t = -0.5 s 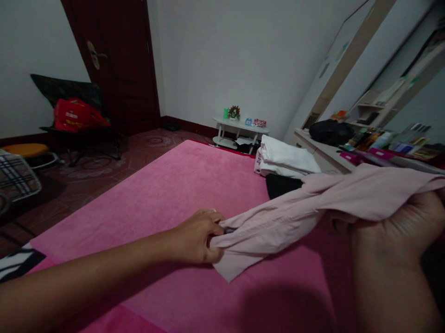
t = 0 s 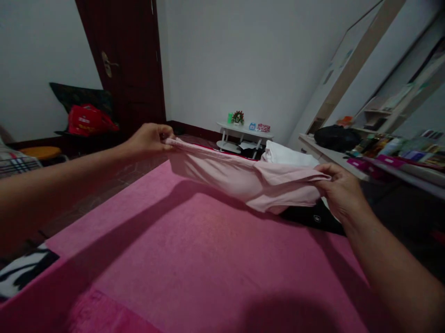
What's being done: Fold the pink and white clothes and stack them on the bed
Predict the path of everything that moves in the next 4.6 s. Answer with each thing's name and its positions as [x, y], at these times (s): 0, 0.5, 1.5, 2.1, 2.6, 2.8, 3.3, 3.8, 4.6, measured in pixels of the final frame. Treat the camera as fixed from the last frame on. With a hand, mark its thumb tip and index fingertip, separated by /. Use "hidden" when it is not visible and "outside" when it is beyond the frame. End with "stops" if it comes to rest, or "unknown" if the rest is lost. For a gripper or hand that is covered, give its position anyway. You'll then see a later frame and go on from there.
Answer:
pale pink shirt: [242, 180] [228, 204] [220, 199] [221, 200] [222, 200] [223, 201] [224, 203] stops
right hand: [309, 178]/[314, 173] [296, 243]/[290, 244] [275, 237]/[268, 234] [260, 249]/[259, 246] [243, 256]/[239, 250] [240, 264]/[235, 259] [289, 259]/[285, 250] [300, 268]/[292, 270] [271, 259]/[272, 265]

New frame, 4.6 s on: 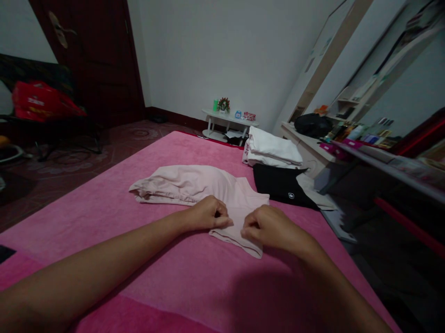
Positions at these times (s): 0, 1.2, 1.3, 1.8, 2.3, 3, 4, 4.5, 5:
pale pink shirt: [207, 185] [201, 188] [200, 187] [206, 202] [210, 195] [216, 195] [219, 160] [216, 174] [213, 210]
left hand: [233, 224]/[221, 227] [231, 237]/[233, 209] [228, 225]/[228, 214] [214, 180]/[216, 173] [200, 188]/[199, 174] [199, 191]/[196, 194] [220, 117]/[214, 107] [206, 182]/[212, 174] [194, 232]/[198, 232]
right hand: [247, 230]/[248, 235] [209, 181]/[214, 170] [210, 184]/[212, 173] [213, 185]/[216, 174] [206, 175]/[211, 168] [221, 180]/[228, 177] unknown

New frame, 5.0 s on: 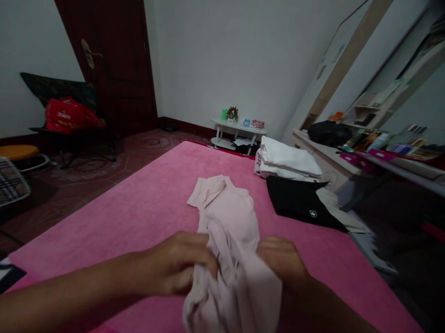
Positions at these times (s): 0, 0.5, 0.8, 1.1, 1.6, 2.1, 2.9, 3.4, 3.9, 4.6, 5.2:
pale pink shirt: [231, 239] [230, 215] [225, 197] [230, 204] [228, 216] [228, 214] [227, 213] [233, 204] [227, 215] [225, 228] [225, 211]
left hand: [211, 269]/[214, 268] [210, 198]/[206, 191] [240, 221]/[246, 218] [235, 220]/[240, 205] [224, 203]/[227, 194] [212, 184]/[213, 184] [194, 205]/[215, 194] [216, 198]/[216, 200] unknown
right hand: [249, 263]/[248, 270] [246, 205]/[247, 204] [244, 212]/[244, 192] [231, 216]/[231, 199] [236, 205]/[233, 196] [249, 189]/[244, 187] [250, 216]/[237, 200] [244, 217]/[241, 199] [252, 196]/[252, 201] [236, 200]/[238, 187] [196, 269]/[203, 242]

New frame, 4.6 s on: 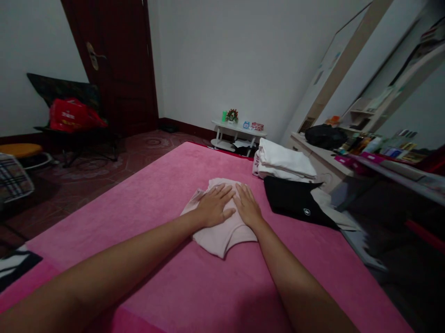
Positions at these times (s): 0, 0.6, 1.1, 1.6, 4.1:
pale pink shirt: [224, 225] [223, 208] [215, 222] [221, 219] [316, 203]
left hand: [234, 212]/[235, 194] [206, 196]/[210, 188] [213, 203]/[212, 187] [212, 201]/[215, 187] [211, 199]/[216, 197]
right hand: [235, 199]/[236, 187] [197, 258]/[204, 235] [222, 192]/[221, 185] [232, 198]/[234, 194] [272, 189]/[268, 181]

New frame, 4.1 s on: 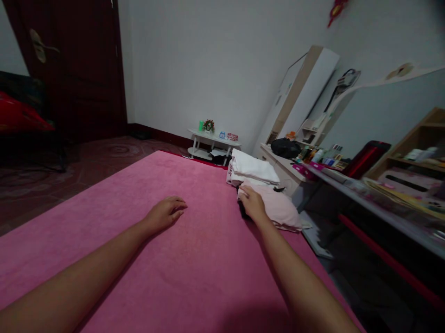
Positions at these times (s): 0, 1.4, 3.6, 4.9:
pale pink shirt: [275, 206] [271, 208] [171, 243] [177, 213]
left hand: [182, 210]/[188, 207] [182, 212]/[189, 208] [195, 203]/[198, 199] [145, 164]/[147, 153]
right hand: [241, 196]/[238, 188] [211, 218]/[207, 206] [223, 206]/[226, 199] unknown

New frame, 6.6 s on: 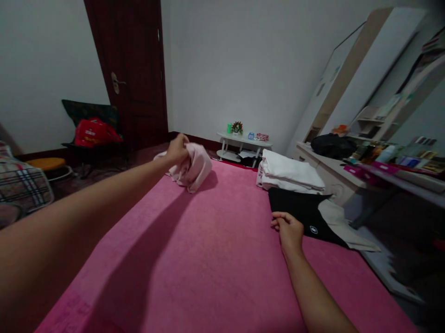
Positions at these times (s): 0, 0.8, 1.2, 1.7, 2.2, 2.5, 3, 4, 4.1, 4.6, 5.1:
pale pink shirt: [191, 165] [189, 173] [189, 165] [189, 169] [189, 169] [191, 170] [190, 170] [181, 173] stops
black and off-white shirt: [313, 217] [313, 217] [313, 217] [313, 217] [313, 217] [313, 217] [313, 217] [314, 213] [312, 213] [262, 229] [266, 235]
left hand: [187, 153]/[190, 147] [188, 185]/[188, 177] [205, 176]/[201, 161] [215, 194]/[215, 184] [210, 188]/[213, 176] [195, 178]/[199, 161] [198, 175]/[196, 172] [207, 201]/[208, 192] [206, 197]/[207, 189] [194, 178]/[195, 176] [233, 232]/[239, 229]
right hand: [279, 219]/[274, 214] [275, 220]/[270, 217] [273, 218]/[268, 217] [293, 215]/[289, 209] [308, 223]/[315, 218] [307, 222]/[313, 217] [305, 221]/[310, 217] [315, 222]/[317, 219] [318, 214]/[319, 211] outside [263, 218]/[267, 213]

